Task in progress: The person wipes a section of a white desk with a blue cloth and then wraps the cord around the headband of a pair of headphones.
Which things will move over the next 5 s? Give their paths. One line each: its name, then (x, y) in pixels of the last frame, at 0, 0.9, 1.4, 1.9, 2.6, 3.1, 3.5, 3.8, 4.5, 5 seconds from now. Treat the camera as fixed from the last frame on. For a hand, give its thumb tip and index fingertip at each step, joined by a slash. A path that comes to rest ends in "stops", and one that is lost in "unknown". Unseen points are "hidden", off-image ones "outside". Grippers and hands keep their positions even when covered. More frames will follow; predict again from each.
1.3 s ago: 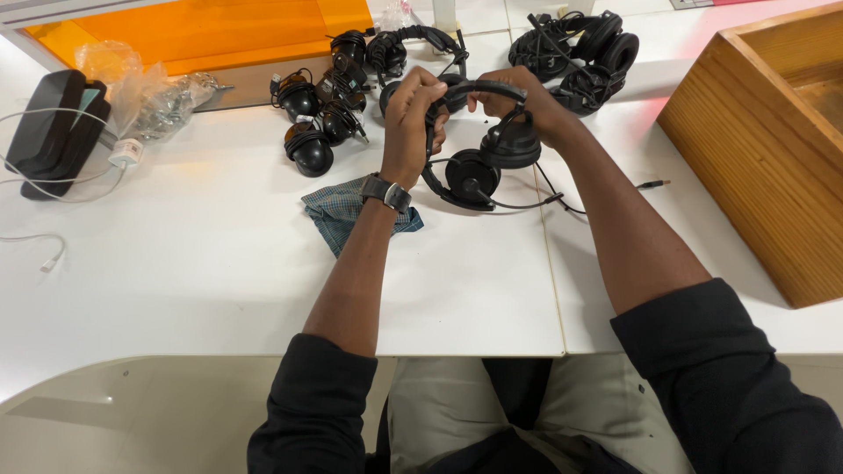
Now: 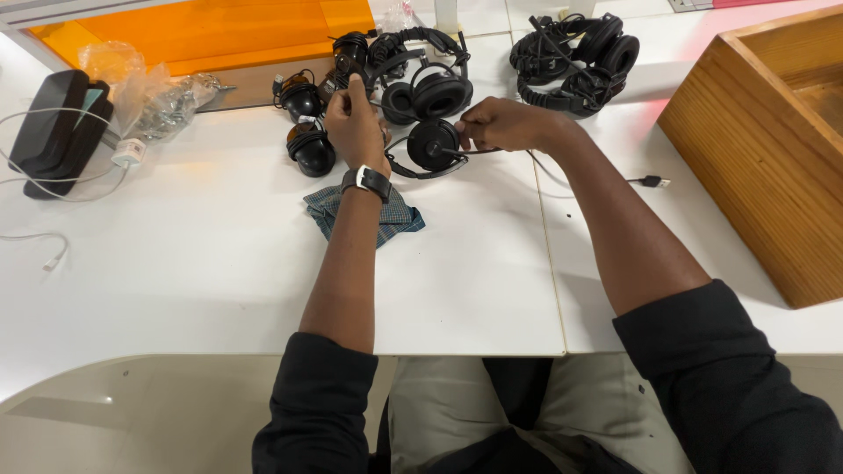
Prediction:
black headset with boom microphone and USB cord: (421, 116) (421, 125) (475, 153) (477, 155) (471, 142) (445, 124) (404, 105) (402, 106) (390, 109) (395, 111)
left hand: (356, 74)/(371, 101) (380, 68)/(383, 97) (458, 86)/(461, 105) (473, 95)/(465, 113) (450, 83)/(456, 85) (400, 64)/(409, 79) (347, 60)/(360, 74) (343, 60)/(355, 74) (336, 66)/(348, 78) (345, 65)/(354, 80)
right hand: (460, 130)/(466, 147) (451, 99)/(463, 114) outside/(514, 21) (497, 20)/(505, 45) (471, 86)/(474, 102) (475, 109)/(489, 129) (487, 112)/(485, 99) (477, 119)/(460, 116) (434, 103)/(433, 108) (490, 61)/(470, 58)

